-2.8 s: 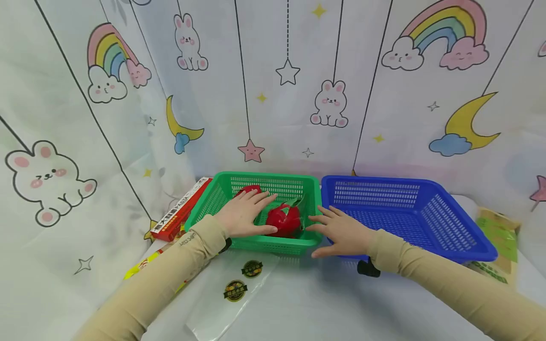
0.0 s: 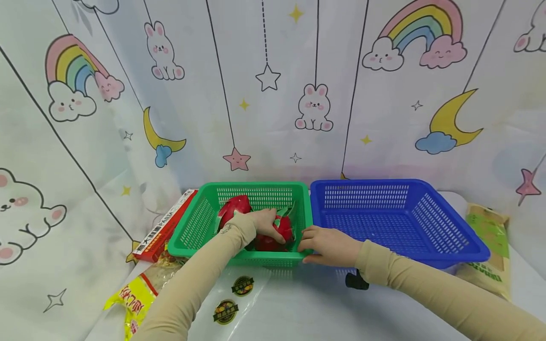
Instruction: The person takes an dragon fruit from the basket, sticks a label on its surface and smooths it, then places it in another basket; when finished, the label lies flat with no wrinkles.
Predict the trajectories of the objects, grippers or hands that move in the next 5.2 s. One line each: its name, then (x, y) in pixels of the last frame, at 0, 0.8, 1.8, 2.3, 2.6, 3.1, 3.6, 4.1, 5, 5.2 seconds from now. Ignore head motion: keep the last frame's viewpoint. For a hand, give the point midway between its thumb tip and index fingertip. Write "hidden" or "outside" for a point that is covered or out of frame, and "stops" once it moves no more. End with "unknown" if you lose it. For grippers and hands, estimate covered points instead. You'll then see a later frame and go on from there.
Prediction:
red dragon fruit: (275, 233) (272, 226) (276, 216) (273, 216) (278, 226) (297, 251) (309, 290) (317, 328) (323, 330) (322, 326)
left hand: (282, 226) (281, 220) (278, 207) (273, 207) (276, 215) (291, 237) (300, 273) (308, 316) (313, 317) (312, 311)
right hand: (304, 261) (303, 262) (304, 261) (304, 256) (308, 237) (318, 244) (329, 283) (336, 321) (339, 322) (338, 317)

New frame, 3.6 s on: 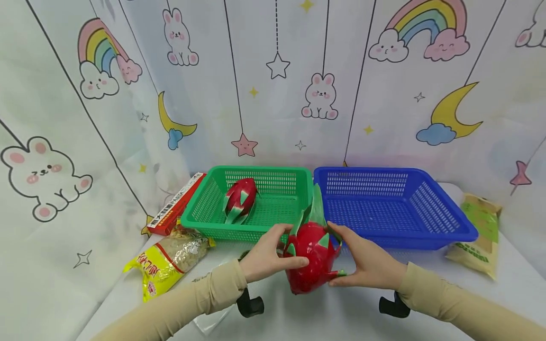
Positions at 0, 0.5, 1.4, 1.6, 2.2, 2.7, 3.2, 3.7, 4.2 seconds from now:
red dragon fruit: (311, 255) (317, 286) (322, 291) (321, 287) (320, 281) (318, 277) stops
left hand: (303, 243) (308, 280) (313, 283) (312, 279) (311, 273) (309, 274) (309, 275) (310, 266) (283, 251)
right hand: (329, 253) (334, 285) (336, 288) (335, 285) (334, 278) (332, 273) (332, 266) stops

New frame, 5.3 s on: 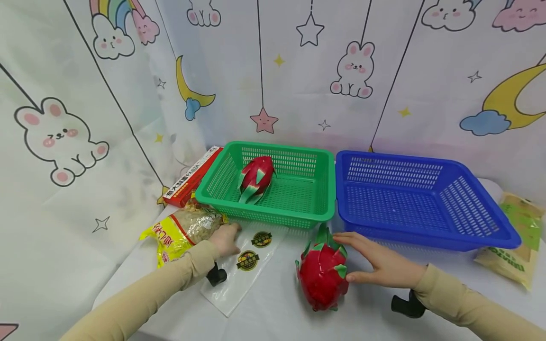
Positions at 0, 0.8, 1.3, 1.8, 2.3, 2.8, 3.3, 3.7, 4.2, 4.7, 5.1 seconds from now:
white sticker backing sheet: (245, 264) (249, 277) (270, 255) (284, 252) (290, 258) (292, 253) (294, 249) (295, 244) (292, 237) (282, 233) (270, 244)
round black and gold label: (247, 260) (251, 275) (273, 252) (289, 245) (301, 247) (303, 243) (304, 241) (302, 240) (300, 242) (312, 237) (326, 236)
left hand: (241, 242) (248, 258) (263, 239) (278, 228) (290, 228) (294, 224) (294, 221) (291, 219) (286, 217) (274, 217) (263, 226)
right hand: (341, 259) (334, 256) (327, 248) (309, 241) (301, 238) (303, 237) (305, 237) (307, 238) (311, 241) (322, 237) (338, 238)

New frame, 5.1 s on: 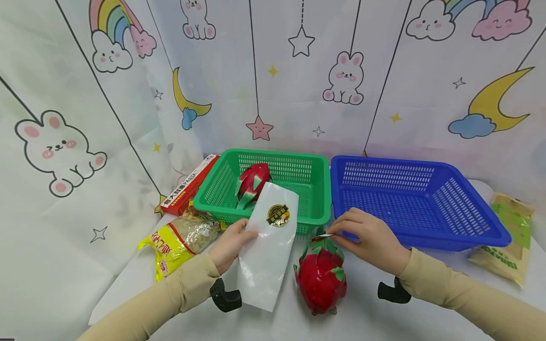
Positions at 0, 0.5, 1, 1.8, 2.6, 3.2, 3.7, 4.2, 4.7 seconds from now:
red dragon fruit: (322, 278) (322, 278) (322, 278) (322, 278) (322, 278) (335, 274) (343, 277) stops
white sticker backing sheet: (268, 246) (254, 268) (246, 269) (256, 254) (244, 255) stops
round black and gold label: (322, 237) (322, 238) (323, 238) (324, 240) (324, 243) (329, 259) (339, 277) stops
left hand: (261, 231) (252, 250) (248, 252) (250, 238) (308, 271) (329, 270) (336, 271) (340, 265) (338, 266)
right hand: (333, 239) (334, 240) (335, 240) (333, 241) (339, 244) (340, 258) (341, 267) (340, 269) (347, 256)

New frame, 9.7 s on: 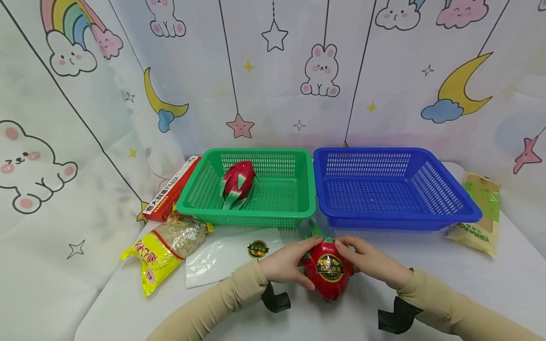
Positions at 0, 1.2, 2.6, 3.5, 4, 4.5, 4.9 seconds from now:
red dragon fruit: (329, 268) (347, 271) (391, 226) (371, 185) (358, 183) (351, 189) (351, 192)
round black and gold label: (329, 268) (361, 268) (420, 228) (387, 177) (364, 172) hidden hidden
left hand: (323, 263) (333, 261) (337, 221) (342, 219) stops
right hand: (335, 248) (348, 266) (398, 223) (374, 178) (357, 177) (350, 185) (348, 193)

